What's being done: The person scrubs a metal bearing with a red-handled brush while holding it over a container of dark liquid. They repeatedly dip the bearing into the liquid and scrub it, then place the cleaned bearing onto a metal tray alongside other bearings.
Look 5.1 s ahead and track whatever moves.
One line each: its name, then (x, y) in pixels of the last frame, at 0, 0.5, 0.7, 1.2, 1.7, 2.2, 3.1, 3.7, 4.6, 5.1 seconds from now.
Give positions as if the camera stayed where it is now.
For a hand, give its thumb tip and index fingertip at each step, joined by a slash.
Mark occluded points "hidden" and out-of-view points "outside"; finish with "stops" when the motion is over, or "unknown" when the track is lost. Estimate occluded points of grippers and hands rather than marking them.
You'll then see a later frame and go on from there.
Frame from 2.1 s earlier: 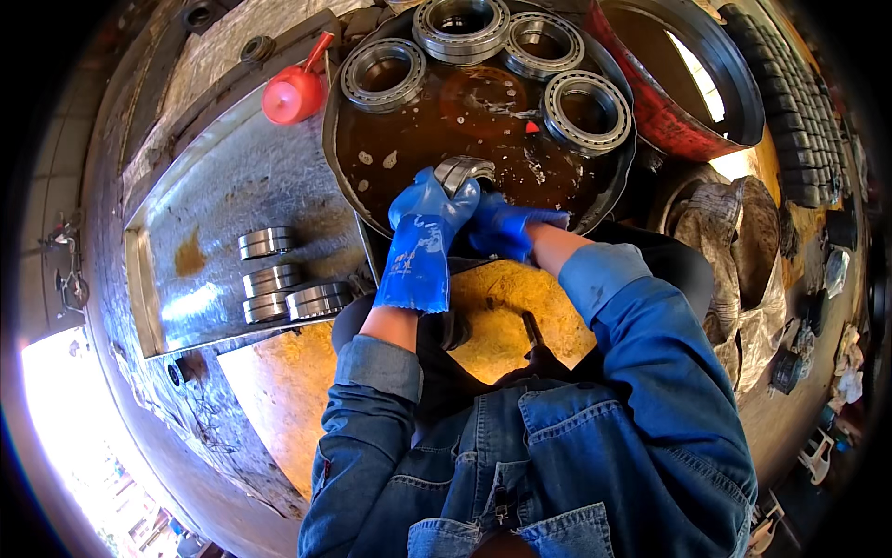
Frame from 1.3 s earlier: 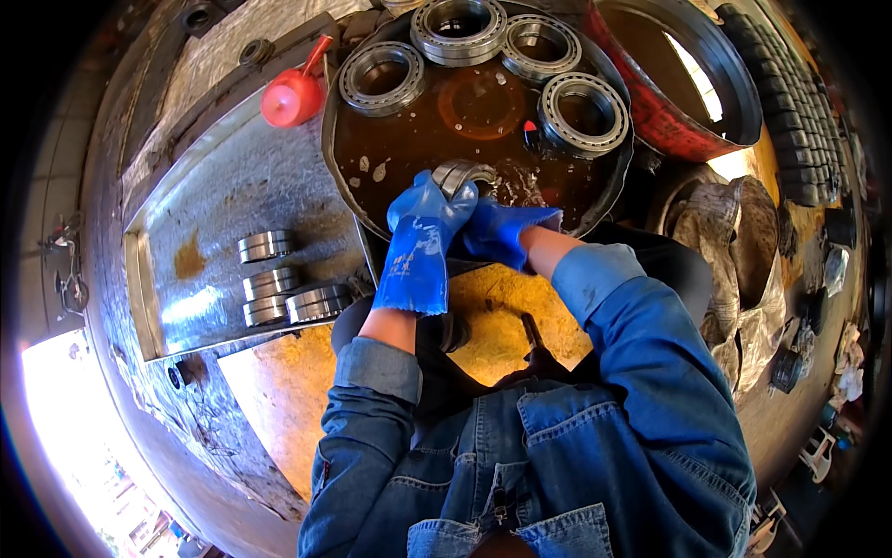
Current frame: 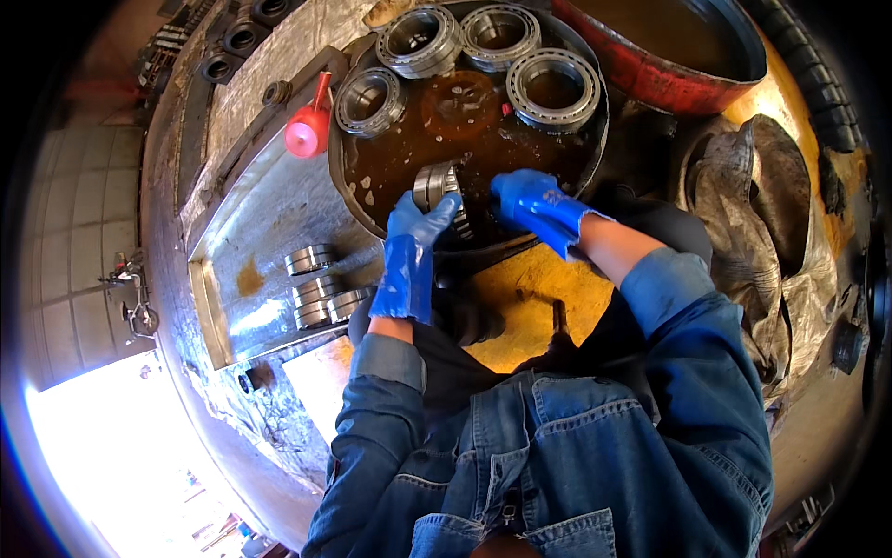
steel roller bearing: (440, 195) (442, 200) (440, 203) (443, 199) (448, 193) (453, 206) (453, 200) (460, 197) (452, 202) (453, 200)
left hand: (454, 197)/(429, 195) (440, 177)/(451, 172) (435, 179)/(446, 174) (458, 217)/(399, 199) (443, 205)/(404, 187) (443, 202)/(407, 192) (443, 203)/(406, 192) (451, 197)/(410, 185) (432, 207)/(403, 192) (433, 205)/(403, 190)
right hand: (506, 206)/(502, 196) (463, 204)/(473, 204) (455, 208)/(465, 206) (482, 184)/(491, 189) (453, 189)/(476, 171) (438, 183)/(447, 178) (440, 186)/(452, 167) (444, 175)/(452, 165) (500, 153)/(518, 146) (493, 131)/(499, 134)

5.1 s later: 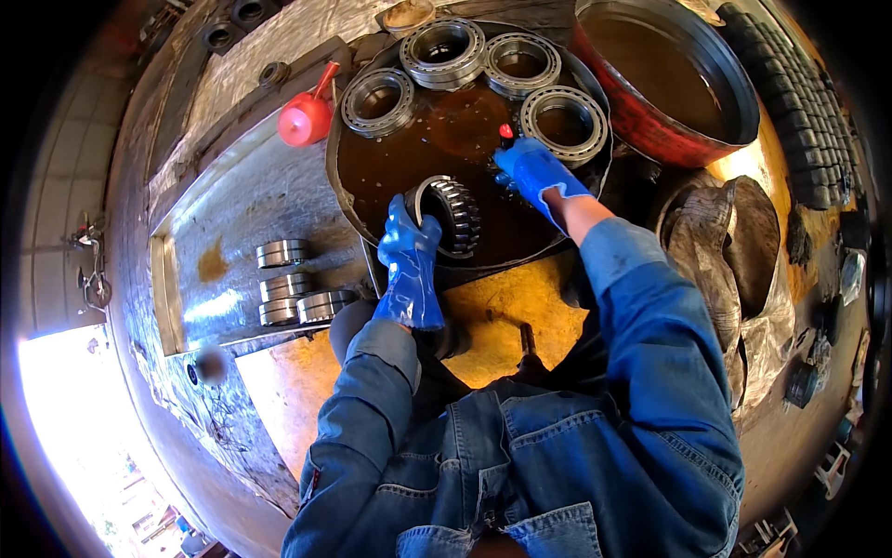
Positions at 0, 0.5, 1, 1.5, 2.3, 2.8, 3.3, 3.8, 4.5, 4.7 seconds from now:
steel roller bearing: (445, 216) (442, 220) (438, 216) (425, 217) (427, 213) (425, 212) (422, 212) (440, 204) (439, 220) (436, 221)
red-handled brush: (507, 148) (503, 155) (538, 175) (544, 175) (536, 181) (529, 217) (534, 210) (506, 175) (534, 172) (526, 174)
right hand: (494, 155)/(498, 158) (460, 163)/(465, 175) (502, 175)/(513, 187) (492, 173)/(490, 187) (483, 174)/(471, 189) (478, 215)/(472, 217) (487, 208)/(481, 213) (477, 173)/(483, 179) (498, 164)/(504, 165) (493, 167)/(499, 169)

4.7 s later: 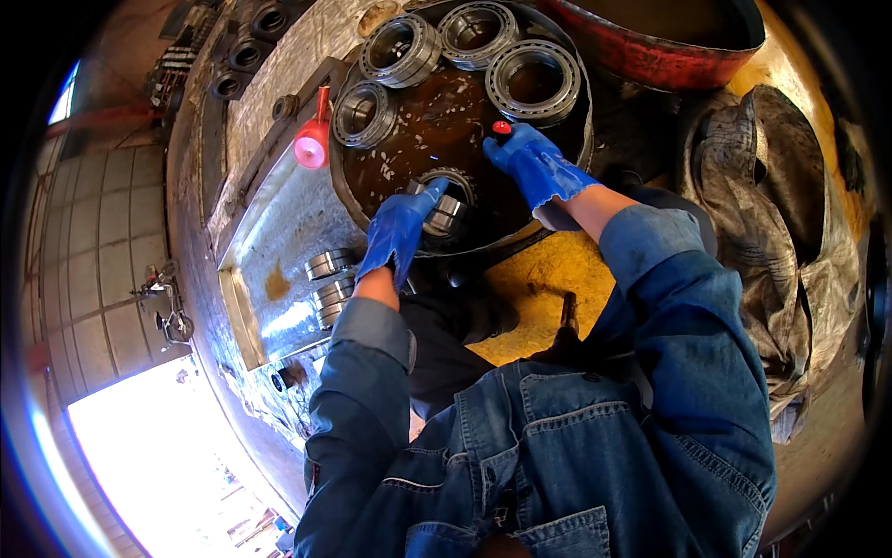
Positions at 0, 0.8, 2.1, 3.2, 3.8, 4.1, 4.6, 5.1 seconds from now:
red-handled brush: (499, 144) (505, 136) (482, 157) (498, 165) (496, 133) (514, 118) (521, 124) (521, 124)
left hand: (440, 193)/(431, 209) (432, 213)/(421, 194) (426, 195)/(422, 194) (425, 191)/(431, 192) (431, 206)/(411, 189) (433, 200)/(406, 184) (430, 203)/(406, 196) (428, 200)/(408, 193)
right hand: (486, 142)/(497, 142) (481, 146)/(490, 153) (465, 163)/(472, 166) (475, 173)/(480, 182) (478, 135)/(495, 134) (467, 137)/(489, 133) (445, 180)/(438, 175) (456, 191)/(488, 183)

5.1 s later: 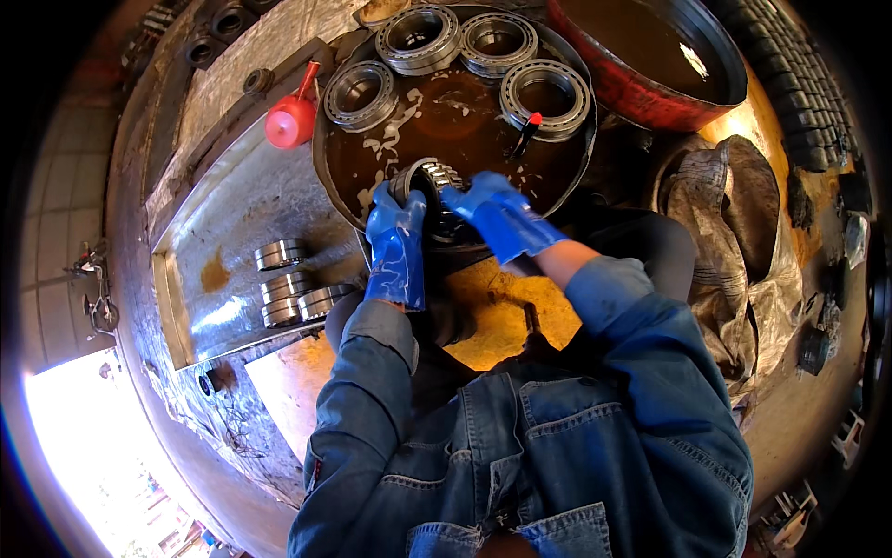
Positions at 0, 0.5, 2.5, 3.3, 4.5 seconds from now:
red-handled brush: (525, 137) (525, 137) (504, 141) (493, 133) (511, 145)
left hand: (415, 196)/(389, 186) (415, 198)/(385, 188) (421, 205)/(437, 178) (419, 193)/(413, 189) (409, 184)/(405, 192)
right hand: (448, 190)/(474, 187) (497, 148)/(505, 153) (487, 141)/(487, 147) (482, 127)/(470, 152) (489, 144)/(482, 162)

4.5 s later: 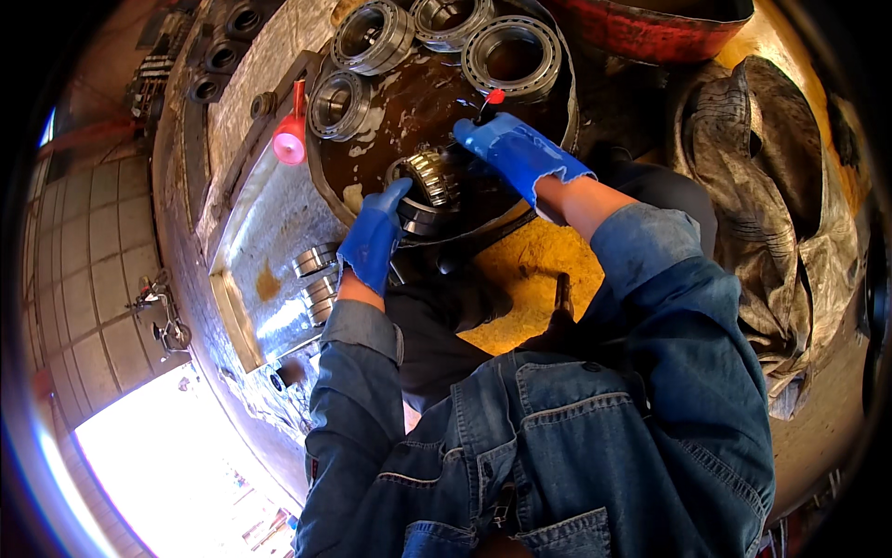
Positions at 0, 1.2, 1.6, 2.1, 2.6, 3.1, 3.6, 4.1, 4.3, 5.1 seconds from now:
steel roller bearing: (422, 187) (427, 189) (434, 186) (431, 182) (434, 183) (441, 173) (437, 176) (434, 179) (442, 179) (430, 188)
red-handled brush: (477, 121) (459, 124) (481, 98) (504, 116) stops
left hand: (405, 177)/(409, 184) (413, 186)/(406, 185) (426, 192)/(389, 175) (424, 187)/(391, 184) (422, 187)/(400, 192) (429, 181)/(403, 182) (425, 182)/(398, 184) (429, 178)/(400, 179) (429, 185)/(402, 187) (419, 181)/(399, 182)
right hand: (456, 126)/(461, 144) (445, 119)/(454, 131) (475, 99)/(486, 118) (419, 168)/(433, 154) (439, 190)/(460, 157) (449, 173)/(464, 141) (424, 168)/(430, 146) (418, 167)/(421, 160) (448, 181)/(461, 136) (418, 179)/(416, 161)

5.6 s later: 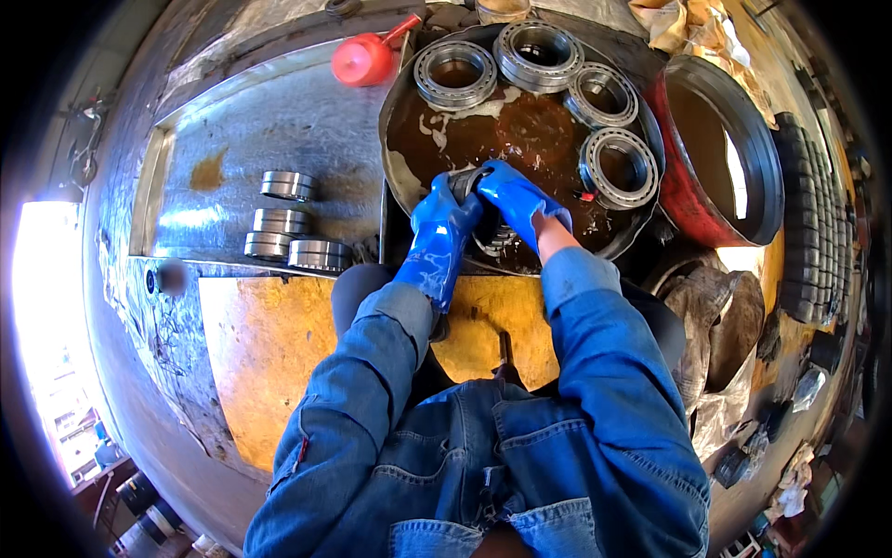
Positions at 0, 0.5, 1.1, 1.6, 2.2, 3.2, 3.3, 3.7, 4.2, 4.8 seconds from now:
right hand: (476, 183)/(482, 171) (477, 181)/(478, 172) (474, 189)/(487, 170) (473, 182)/(474, 171) (478, 191)/(498, 175) (470, 184)/(479, 171) (481, 204)/(506, 188) (471, 182)/(475, 175) (473, 184)/(468, 178) (478, 187)/(500, 171)

